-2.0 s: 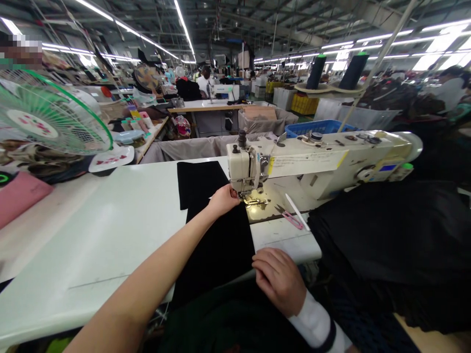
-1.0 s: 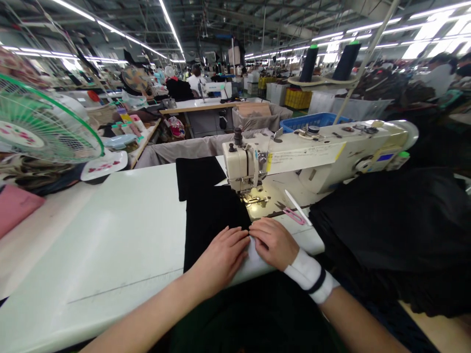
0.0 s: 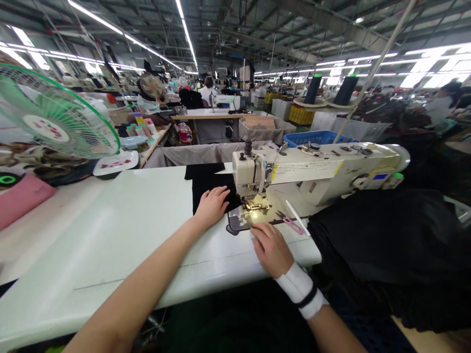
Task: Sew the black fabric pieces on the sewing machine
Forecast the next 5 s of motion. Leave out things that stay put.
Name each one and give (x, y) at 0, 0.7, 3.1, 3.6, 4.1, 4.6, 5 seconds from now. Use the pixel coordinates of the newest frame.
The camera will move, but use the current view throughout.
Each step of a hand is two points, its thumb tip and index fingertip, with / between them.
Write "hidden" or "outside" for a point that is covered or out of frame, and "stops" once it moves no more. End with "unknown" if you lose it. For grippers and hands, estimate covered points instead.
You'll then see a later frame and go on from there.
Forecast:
black fabric piece: (213, 192) (213, 214) (179, 186) stops
black fabric piece: hidden hidden (291, 230) (241, 204) (235, 282) (236, 243) (236, 253)
left hand: (229, 203)/(232, 196) (203, 203)/(196, 191) (245, 177)/(247, 174) unknown
right hand: (256, 238)/(250, 232) (238, 236)/(233, 224) (329, 186)/(312, 166) (404, 221)/(373, 205) (290, 290)/(294, 305) (265, 222)/(265, 224) (271, 223)/(270, 217)

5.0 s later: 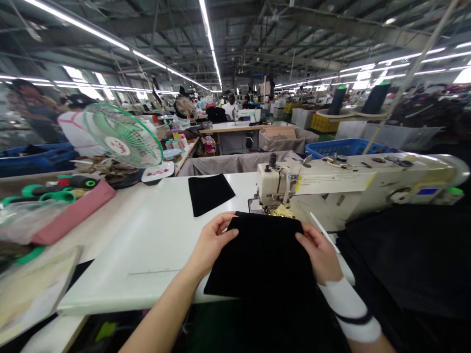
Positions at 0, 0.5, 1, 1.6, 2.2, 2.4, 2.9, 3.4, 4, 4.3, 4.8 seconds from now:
black fabric piece: (261, 257) (263, 263) (261, 266) (258, 263) (259, 263) (258, 264) (222, 262) (242, 264) (245, 252) (247, 253) (244, 225)
left hand: (238, 230)/(237, 222) (225, 228)/(223, 226) (225, 228)/(220, 230) (220, 232)/(204, 232) (219, 236)/(203, 233) (219, 236)/(203, 236) (238, 208)/(233, 205) (260, 221)/(260, 220) (263, 213)/(262, 211) (264, 219)/(266, 216) (269, 257)/(280, 254)
right hand: (296, 232)/(293, 226) (304, 238)/(305, 232) (306, 237)/(309, 232) (303, 235)/(304, 235) (304, 231)/(305, 235) (302, 230)/(304, 235) (270, 297)/(268, 298) (288, 292)/(280, 291) (289, 279)/(279, 278) (292, 283)/(278, 277) (283, 253)/(272, 251)

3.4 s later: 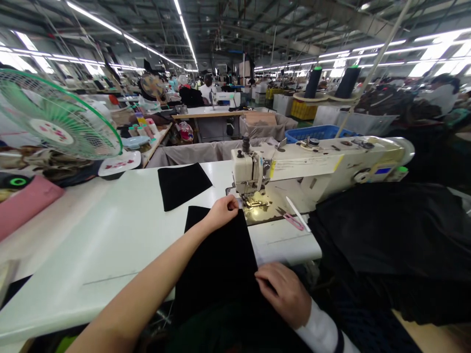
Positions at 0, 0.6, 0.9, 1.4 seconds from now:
black fabric piece: (217, 257) (221, 244) (222, 245) (218, 217)
left hand: (237, 211)/(237, 210) (240, 202)/(239, 200) (241, 208)/(242, 205) (245, 247)/(256, 241)
right hand: (262, 278)/(254, 279) (264, 265)/(254, 266) (266, 269)/(252, 265) (259, 240)/(248, 240)

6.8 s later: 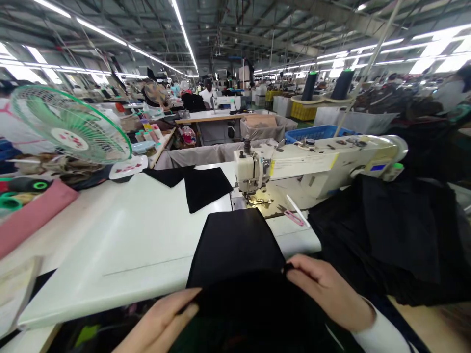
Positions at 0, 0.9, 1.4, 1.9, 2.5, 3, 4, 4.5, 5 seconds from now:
black fabric piece: (237, 267) (227, 251) (223, 252) (222, 258) (229, 254) (238, 251) (222, 247) (229, 237) (230, 237)
left hand: (197, 292)/(204, 281) (206, 231)/(205, 225) (198, 225)/(200, 226) (199, 225)/(196, 227) (198, 223)/(187, 226) (199, 224)/(186, 225) (241, 204)/(238, 201) (244, 201)/(242, 199) (244, 202)/(243, 198)
right hand: (284, 267)/(287, 282) (261, 219)/(263, 221) (274, 221)/(276, 218) (274, 221)/(278, 217) (272, 217)/(274, 214) (272, 213)/(275, 214) (259, 264)/(251, 265) (268, 258)/(259, 258) (271, 261)/(257, 255)

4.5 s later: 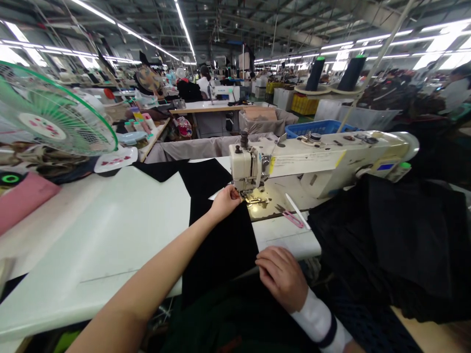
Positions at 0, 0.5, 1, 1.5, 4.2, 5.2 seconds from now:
black fabric piece: (221, 245) (222, 245) (218, 219) (214, 193) (198, 187) (198, 187)
black fabric piece: hidden hidden hidden hidden (238, 276) (229, 254)
left hand: (240, 201)/(237, 198) (239, 202)/(239, 197) (242, 248)/(253, 240) (234, 218)/(246, 215) (179, 300)/(168, 324) (209, 247)/(205, 251)
right hand: (264, 266)/(255, 267) (267, 269)/(252, 264) (260, 245)/(247, 240) (251, 217)/(244, 215) (291, 282)/(289, 293) (264, 229)/(267, 237)

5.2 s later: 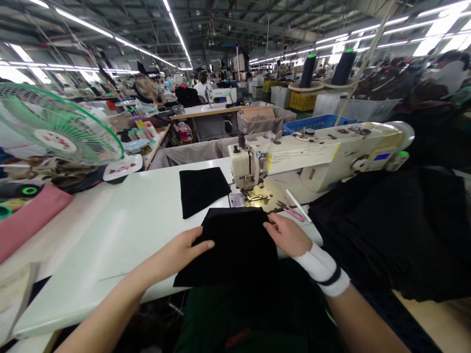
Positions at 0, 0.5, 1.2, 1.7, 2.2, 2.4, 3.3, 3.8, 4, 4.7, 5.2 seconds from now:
black fabric piece: (234, 247) (234, 236) (236, 244) (238, 248) (239, 247) (240, 247) (233, 246) (233, 246) (234, 245) (220, 253) (224, 243)
left hand: (214, 241)/(211, 245) (212, 218)/(208, 217) (200, 222)/(202, 224) (197, 221)/(198, 225) (194, 217)/(192, 223) (194, 218)/(192, 225) (195, 216)/(181, 214) (194, 215)/(177, 222) (196, 218)/(177, 225) (242, 206)/(237, 204) (241, 200)/(238, 199)
right hand: (266, 223)/(269, 230) (264, 217)/(263, 215) (276, 221)/(274, 214) (282, 222)/(282, 217) (284, 221)/(287, 216) (284, 221)/(287, 215) (278, 214)/(277, 215) (279, 213)/(281, 216) (279, 212)/(286, 209) (261, 274)/(254, 277) (267, 259)/(260, 262)

